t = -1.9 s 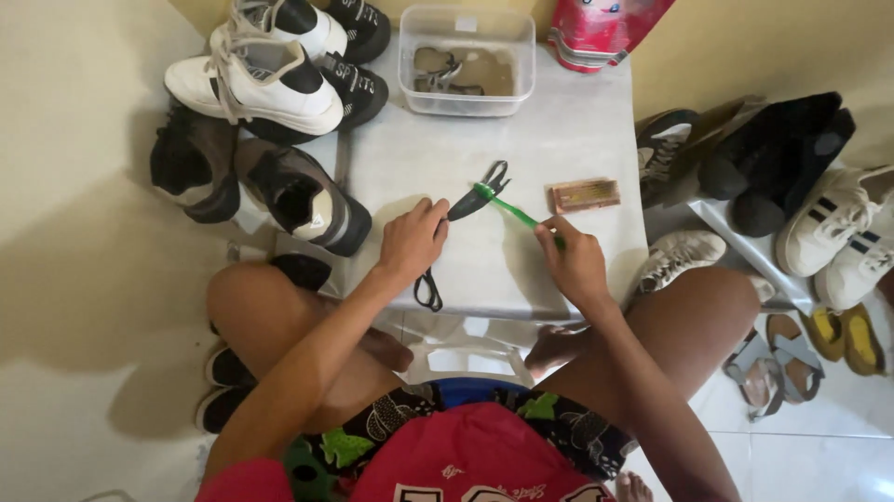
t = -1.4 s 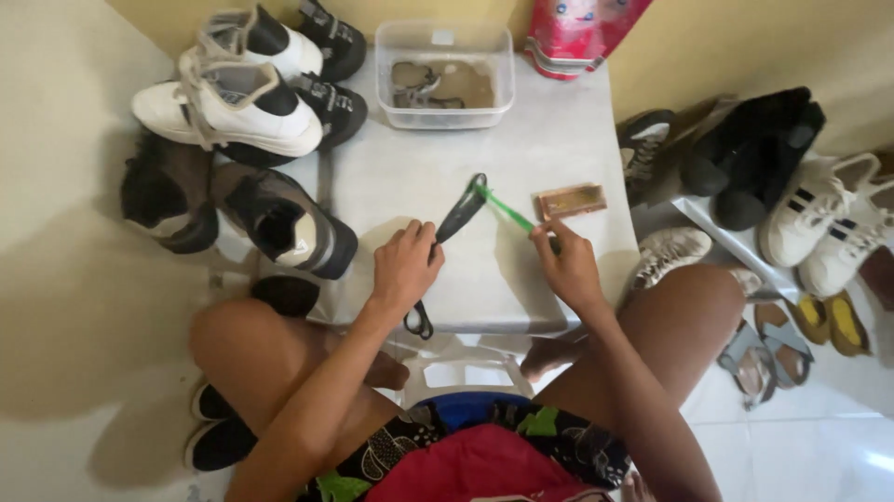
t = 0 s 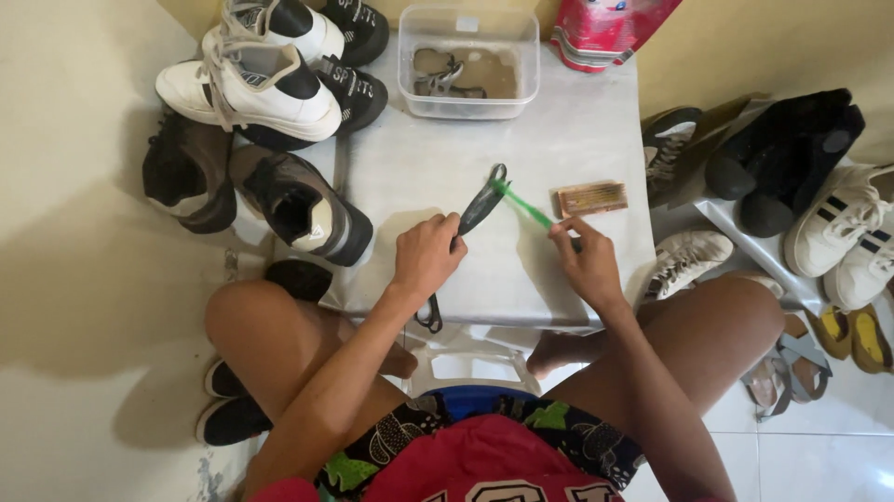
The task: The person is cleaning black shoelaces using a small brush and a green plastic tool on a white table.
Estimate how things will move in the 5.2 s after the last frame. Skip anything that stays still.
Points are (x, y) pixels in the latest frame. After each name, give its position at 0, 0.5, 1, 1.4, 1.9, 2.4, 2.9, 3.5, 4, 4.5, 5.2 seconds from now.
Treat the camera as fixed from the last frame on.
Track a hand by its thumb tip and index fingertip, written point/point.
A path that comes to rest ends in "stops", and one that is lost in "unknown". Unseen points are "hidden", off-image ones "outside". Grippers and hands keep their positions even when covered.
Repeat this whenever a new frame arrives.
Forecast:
right hand: (553, 227)/(551, 238) (563, 230)/(560, 244) (562, 229)/(559, 243) (566, 222)/(564, 235) (565, 224)/(568, 238) (570, 223)/(569, 234) (574, 224)/(574, 236) (565, 219)/(562, 235) (558, 217)/(558, 231) (553, 219)/(548, 233) (565, 220)/(557, 231)

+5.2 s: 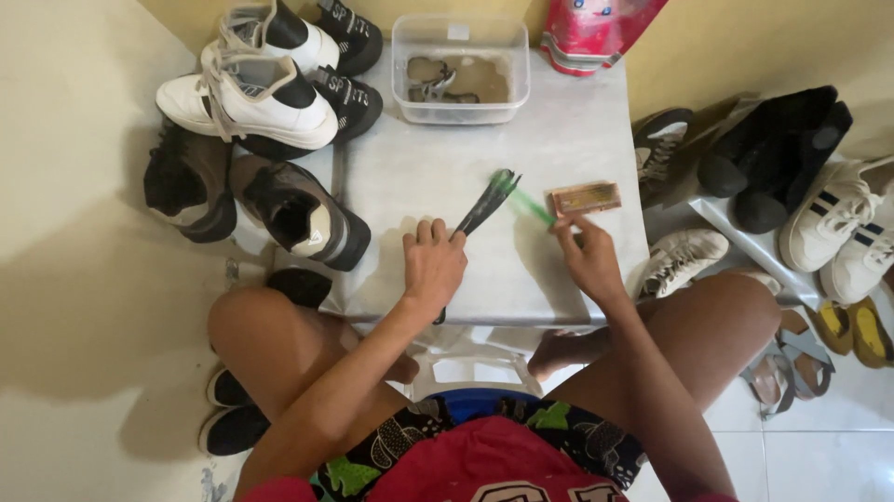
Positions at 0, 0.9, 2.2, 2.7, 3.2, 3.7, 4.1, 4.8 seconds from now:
green toothbrush: (535, 209) (537, 209) (520, 234) (529, 229) (530, 232) (533, 230) (541, 227) (524, 233)
left hand: (455, 248)/(451, 252) (453, 251)/(448, 254) (455, 249)/(447, 247) (461, 237)/(455, 244) (463, 238)/(462, 239) (461, 230)/(459, 231) (456, 229)/(460, 229) (466, 237)/(464, 239)
right hand: (561, 220)/(553, 231) (557, 223)/(550, 234) (547, 239)/(544, 236) (554, 237)/(552, 239) (553, 242)/(553, 242) (558, 237)/(557, 239) (560, 236)/(561, 239) (546, 238)/(548, 242)

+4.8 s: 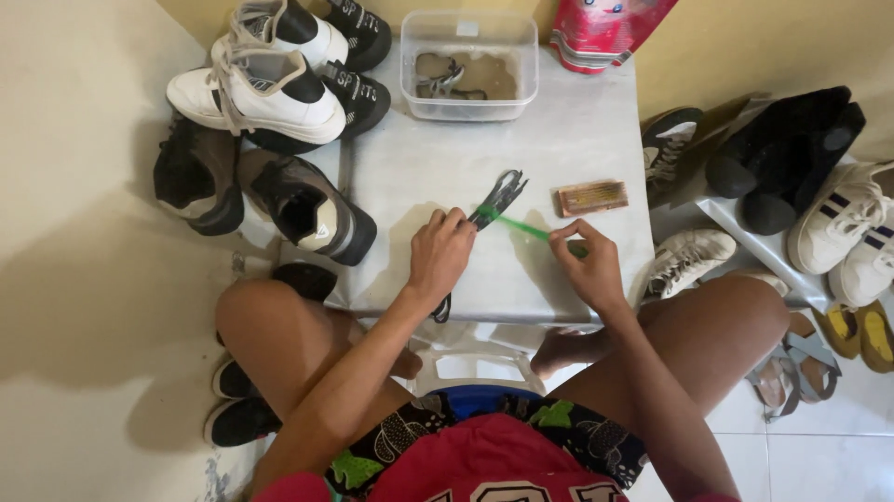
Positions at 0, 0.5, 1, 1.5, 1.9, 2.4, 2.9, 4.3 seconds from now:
green toothbrush: (529, 230) (543, 218) (552, 215) (559, 222) (563, 218) (561, 222) (558, 224) (540, 207)
right hand: (552, 235)/(554, 240) (562, 223)/(562, 227) (571, 223)/(575, 230) (585, 228)/(587, 237) (587, 223)/(589, 234) (585, 230)/(588, 237) (585, 231)/(587, 240) (565, 221)/(561, 218)

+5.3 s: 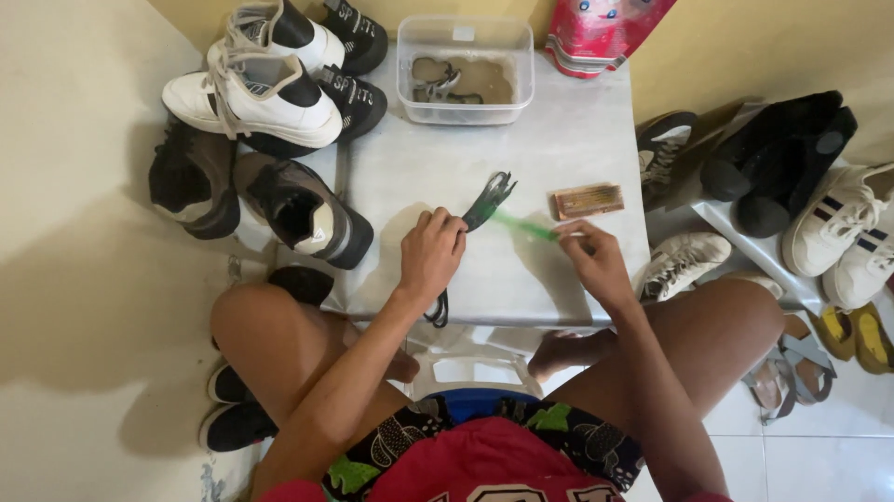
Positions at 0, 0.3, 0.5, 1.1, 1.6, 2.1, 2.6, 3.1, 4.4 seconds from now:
green toothbrush: (534, 229) (528, 230) (523, 227) (537, 216) (531, 221) (523, 228) (523, 230) (525, 234) (552, 214)
right hand: (559, 234)/(552, 236) (552, 234)/(546, 233) (553, 234)/(541, 230) (559, 226)/(552, 220) (555, 230)/(547, 224) (546, 235)/(540, 233) (557, 237)/(548, 239) (553, 241)/(548, 244) (579, 224)/(574, 226)

